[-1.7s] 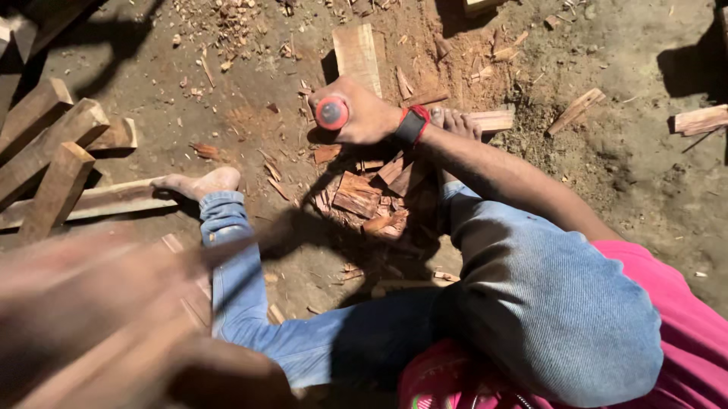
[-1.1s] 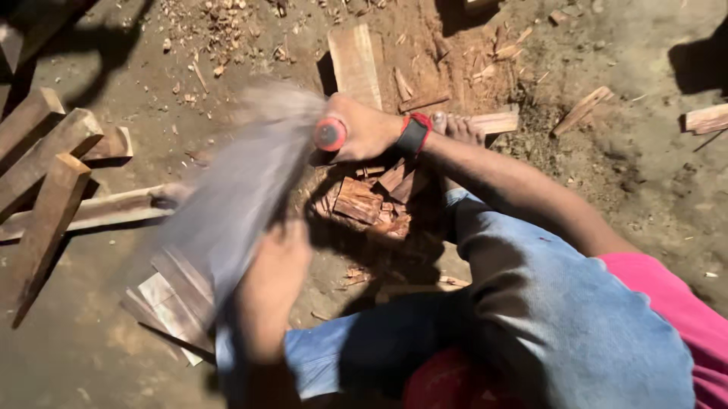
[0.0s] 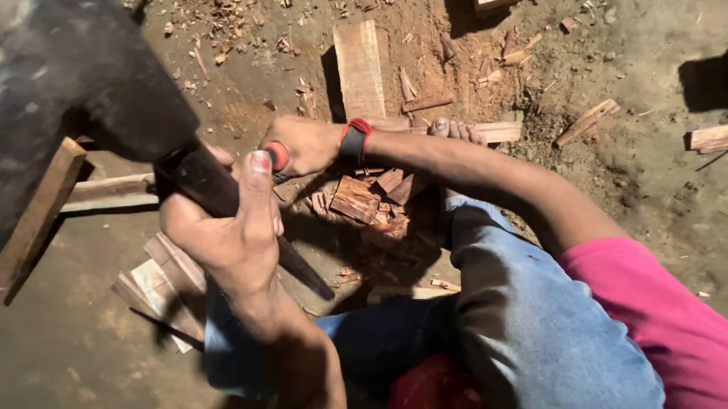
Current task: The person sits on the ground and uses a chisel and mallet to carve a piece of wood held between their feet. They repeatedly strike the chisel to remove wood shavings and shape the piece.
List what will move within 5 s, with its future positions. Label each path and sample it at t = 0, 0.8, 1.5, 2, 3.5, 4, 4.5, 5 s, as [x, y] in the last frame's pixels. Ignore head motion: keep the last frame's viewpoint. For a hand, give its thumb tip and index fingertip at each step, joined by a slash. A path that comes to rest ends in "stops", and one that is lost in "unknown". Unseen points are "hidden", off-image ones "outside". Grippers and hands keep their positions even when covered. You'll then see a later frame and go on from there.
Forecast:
iron adze with dark wooden handle: [148, 131] [233, 213] [236, 232] [226, 307] [310, 165] [288, 179] [224, 153] [242, 252]
chisel with red handle: [275, 157] [405, 26] [369, 70] [353, 106] [364, 130] [357, 133] [340, 87] [374, 68]
left hand: [259, 165]/[237, 169] [287, 163]/[271, 173] [286, 183]/[269, 193] [218, 312]/[179, 293] [319, 214]/[304, 213] [312, 208]/[291, 219] [305, 204]/[282, 205] [292, 192]/[284, 194]
right hand: [284, 174]/[284, 164] [376, 53]/[389, 16] [331, 101]/[355, 81] [338, 138]/[352, 114] [345, 158]/[342, 139] [350, 164]/[328, 130] [319, 103]/[332, 105] [338, 100]/[361, 79]

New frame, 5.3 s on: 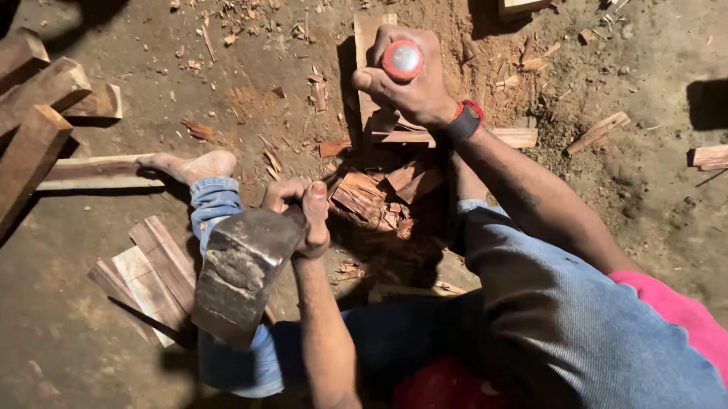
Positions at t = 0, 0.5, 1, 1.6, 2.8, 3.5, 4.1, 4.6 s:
iron adze with dark wooden handle: [262, 248] [261, 242] [173, 287] [243, 357] [109, 146] [227, 340] [279, 149] [206, 169]
chisel with red handle: [402, 62] [369, 76] [367, 100] [353, 111] [346, 119] [338, 120] [331, 135] [329, 149]
left hand: [316, 188]/[302, 193] [322, 192]/[305, 190] [219, 344]/[176, 319] [244, 273]/[214, 262] [283, 226]/[260, 223] [234, 251]/[213, 230] [321, 204]/[302, 199] [302, 155]/[285, 166]
right hand: [356, 78]/[383, 77] [334, 98]/[365, 89] [334, 119]/[361, 108] [334, 131]/[350, 119] [330, 143]/[339, 121] [325, 143]/[332, 120] [324, 160]/[329, 147] [315, 152]/[331, 146]

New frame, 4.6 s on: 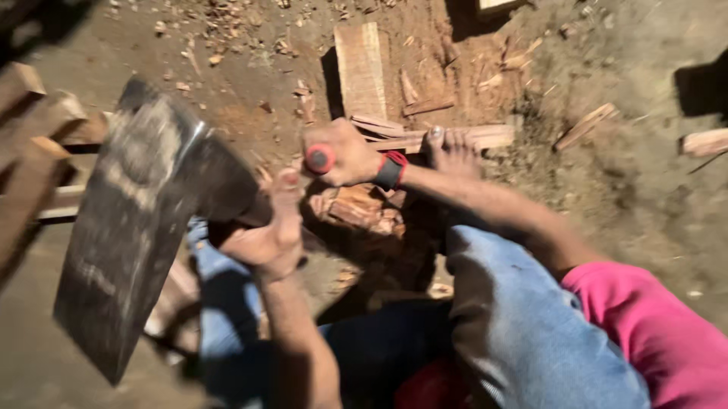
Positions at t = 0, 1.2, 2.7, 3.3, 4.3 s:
iron adze with dark wooden handle: [193, 193] [235, 232] [140, 289] [146, 305] [219, 240]
chisel with red handle: [320, 159] [348, 69] [334, 119] [335, 125] [478, 52]
left hand: [288, 172]/[272, 184] [292, 175]/[279, 193] [265, 247]/[240, 229] [157, 271]/[101, 255] [273, 180]/[267, 183]
right hand: [306, 164]/[322, 157] [311, 103]/[342, 79] [330, 149]/[337, 124] [333, 153]/[338, 128] [515, 9]/[492, 37]

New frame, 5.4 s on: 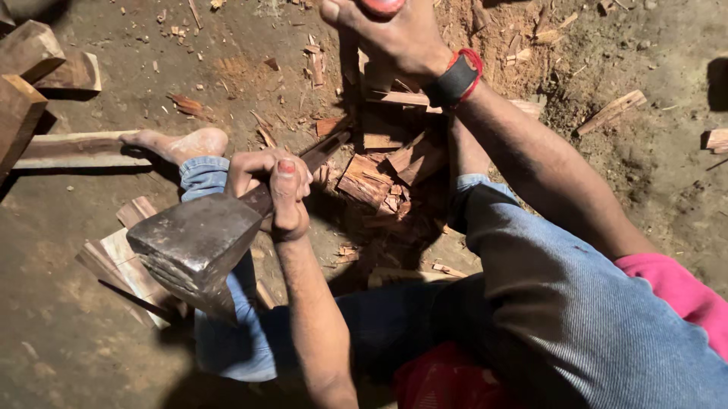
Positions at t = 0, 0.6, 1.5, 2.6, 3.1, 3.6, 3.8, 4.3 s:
iron adze with dark wooden handle: [222, 227] [220, 223] [274, 91] [270, 94] [295, 110] [185, 169] [199, 174] [200, 202]
chisel with red handle: [381, 11] [386, 30] [363, 71] [350, 90] [344, 101] [340, 110] [367, 94] [438, 10]
left hand: [282, 164]/[272, 167] [285, 161]/[266, 163] [304, 153]/[286, 132] [292, 142]/[266, 136] [304, 163]/[280, 152] [289, 129]/[270, 143] [274, 123]/[261, 144] [266, 149]/[245, 165]
right hand: [342, 14]/[347, 8] [359, 15]/[353, 17] [327, 86]/[347, 72] [333, 109]/[328, 84] [331, 117]/[322, 90] [318, 102]/[329, 101] [332, 89]/[359, 91] [380, 14]/[400, 32]

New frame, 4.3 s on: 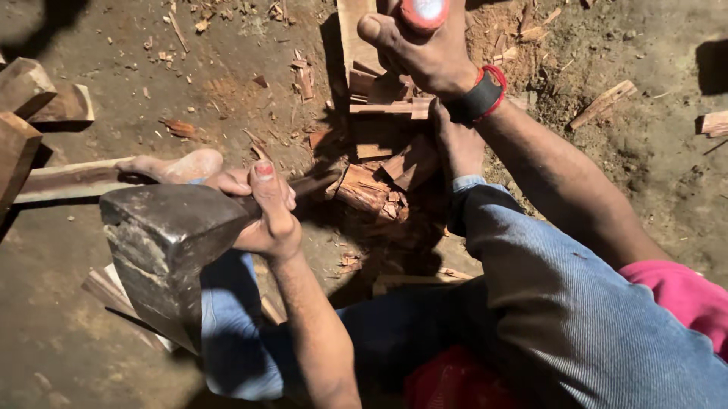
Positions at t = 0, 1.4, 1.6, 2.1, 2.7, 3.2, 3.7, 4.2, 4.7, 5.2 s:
iron adze with dark wooden handle: [199, 227] [62, 270] [306, 113] [260, 132] [306, 119] [296, 124] [205, 187] [198, 212] [190, 239] [200, 227]
chisel with red handle: [421, 17] [357, 71] [356, 76] [352, 88] [361, 108] [342, 112] [388, 113] [406, 23] [429, 18] [380, 54]
left hand: [261, 169]/[242, 186] [205, 219]/[191, 194] [280, 194]/[290, 180] [282, 197]/[271, 203] [315, 183]/[296, 177] [312, 177]/[297, 163] [309, 144]/[290, 142] [275, 162]/[249, 172] [266, 179]/[244, 191] [279, 174]/[252, 178]
right hand: [363, 26]/[386, 42] [338, 96]/[335, 44] [336, 107]/[320, 58] [335, 111]/[336, 91] [336, 126]/[318, 87] [328, 128]/[301, 93] [342, 113]/[362, 109] [351, 66]/[386, 42] [374, 35]/[399, 25] [341, 75]/[377, 63]

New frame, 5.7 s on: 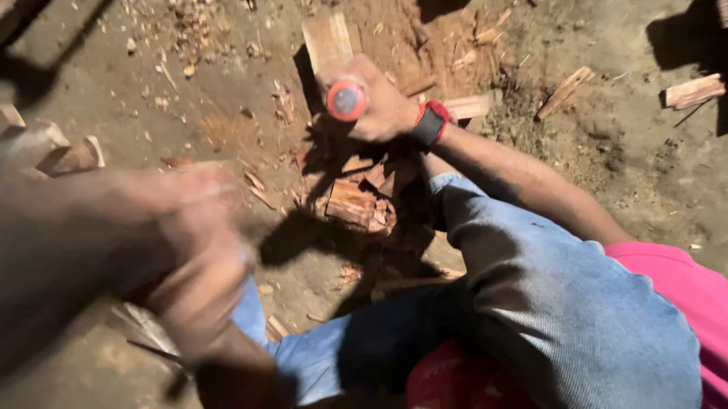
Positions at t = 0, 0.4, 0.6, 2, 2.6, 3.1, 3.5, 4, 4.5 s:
iron adze with dark wooden handle: [80, 250] [110, 313] [86, 265] [65, 285] [303, 164] [202, 183] [178, 237] [230, 267] [217, 277]
chisel with red handle: [346, 100] [343, 115] [340, 117] [343, 123] [364, 133] [275, 132] [410, 47] [478, 82] [465, 45]
reddish wooden board: [449, 109] [449, 109] [449, 109] [449, 109] [449, 109] [449, 109] [449, 109] [449, 109] [384, 103]
left hand: [212, 209]/[187, 207] [98, 307]/[76, 290] [245, 196]/[227, 187] [234, 229]/[225, 193] [320, 179]/[309, 171] [284, 186]/[266, 202] [271, 185]/[244, 192] [279, 202]/[253, 210] [263, 206]/[241, 219]
right hand: [339, 109]/[347, 106] [342, 136]/[332, 106] [335, 141]/[328, 104] [338, 148]/[339, 120] [355, 155]/[321, 120] [298, 127]/[305, 127] [366, 48]/[381, 62] [418, 123]/[416, 104] [390, 93]/[374, 70]

